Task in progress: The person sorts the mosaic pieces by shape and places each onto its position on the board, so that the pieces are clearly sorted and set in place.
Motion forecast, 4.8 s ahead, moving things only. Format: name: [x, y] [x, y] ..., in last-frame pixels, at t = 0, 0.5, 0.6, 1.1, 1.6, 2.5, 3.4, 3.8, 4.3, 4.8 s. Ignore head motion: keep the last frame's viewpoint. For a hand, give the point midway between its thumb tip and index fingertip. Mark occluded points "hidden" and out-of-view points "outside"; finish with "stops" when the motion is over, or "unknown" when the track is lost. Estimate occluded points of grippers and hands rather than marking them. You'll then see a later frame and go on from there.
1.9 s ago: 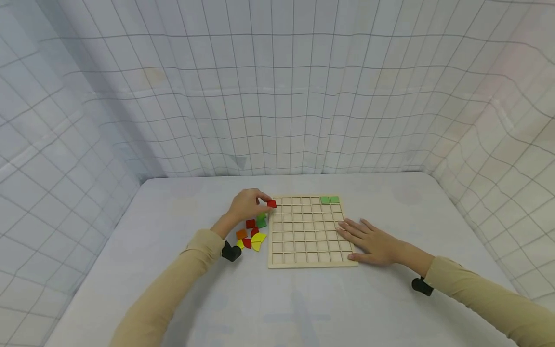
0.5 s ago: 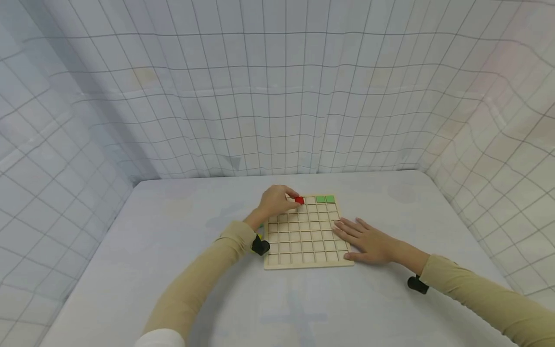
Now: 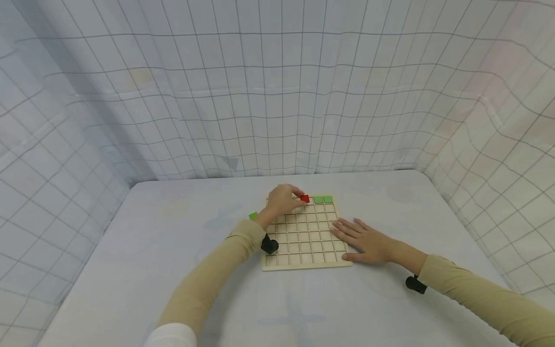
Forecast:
left hand: [296, 199] [299, 198] [299, 199] [300, 199] [301, 199] [302, 199] [300, 198] [296, 201] [284, 204] [267, 203]

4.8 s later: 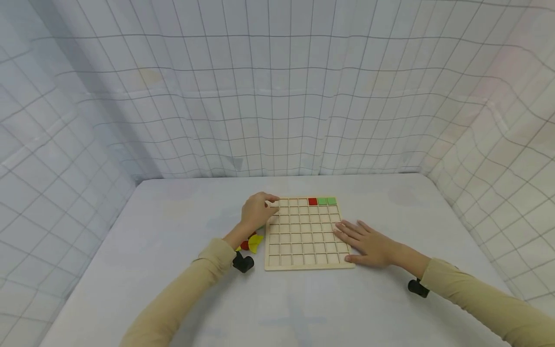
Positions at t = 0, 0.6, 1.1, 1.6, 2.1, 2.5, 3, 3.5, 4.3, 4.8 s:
red square tile: [247, 225] [247, 225] [247, 225] [247, 225] [247, 225] [247, 225] [248, 225] [247, 224] [246, 223] [254, 215]
left hand: [271, 203] [256, 208] [247, 219] [240, 225] [238, 223] [238, 225] [238, 226] [238, 226] [237, 224] [245, 217]

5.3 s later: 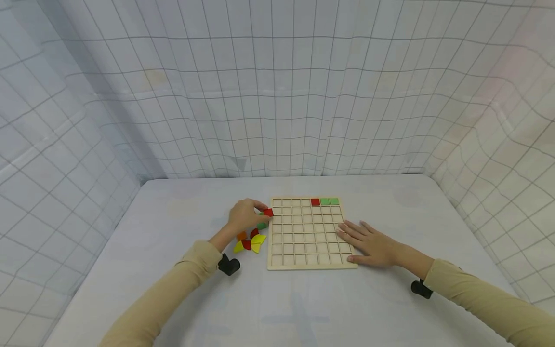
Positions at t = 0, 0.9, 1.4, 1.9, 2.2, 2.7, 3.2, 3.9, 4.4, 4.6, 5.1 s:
red square tile: [269, 212] [284, 208] [291, 207] [296, 205] [300, 204] [303, 202] stops
left hand: [261, 214] [276, 209] [284, 207] [289, 205] [292, 204] [296, 202] stops

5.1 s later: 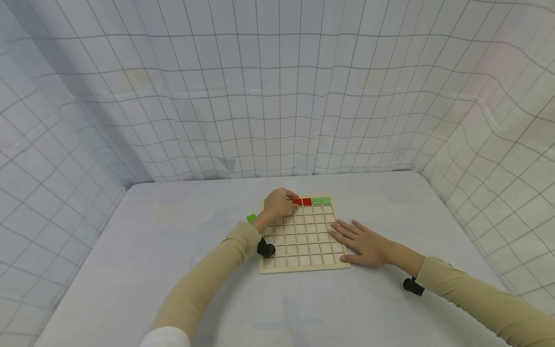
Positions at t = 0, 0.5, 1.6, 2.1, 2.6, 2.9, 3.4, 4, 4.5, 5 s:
left hand: [290, 202] [282, 201] [252, 205] [241, 211] stops

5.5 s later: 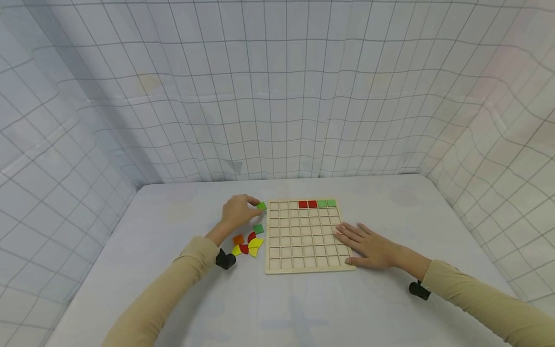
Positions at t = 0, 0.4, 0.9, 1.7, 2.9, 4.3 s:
lime green square tile: [262, 206] [269, 203] [279, 203] [289, 202] [294, 204] [293, 205]
left hand: [253, 208] [261, 204] [272, 203] [282, 202] [284, 203] [280, 205]

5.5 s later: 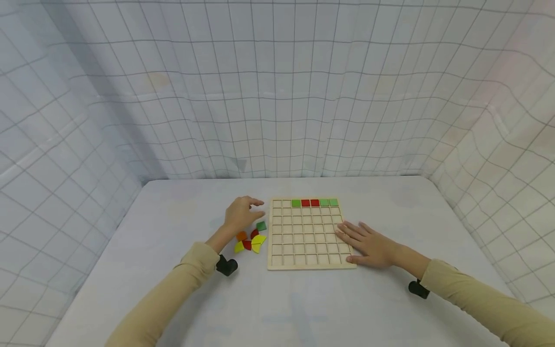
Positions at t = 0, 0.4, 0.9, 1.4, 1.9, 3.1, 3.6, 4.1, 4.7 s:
mint green square tile: [261, 226] [261, 226] [261, 226] [262, 225] [261, 225] [260, 224] [261, 223] [260, 220] [267, 209]
left hand: [256, 209] [253, 215] [252, 222] [254, 225] [253, 226] [252, 225] [253, 224] [253, 221] [260, 209]

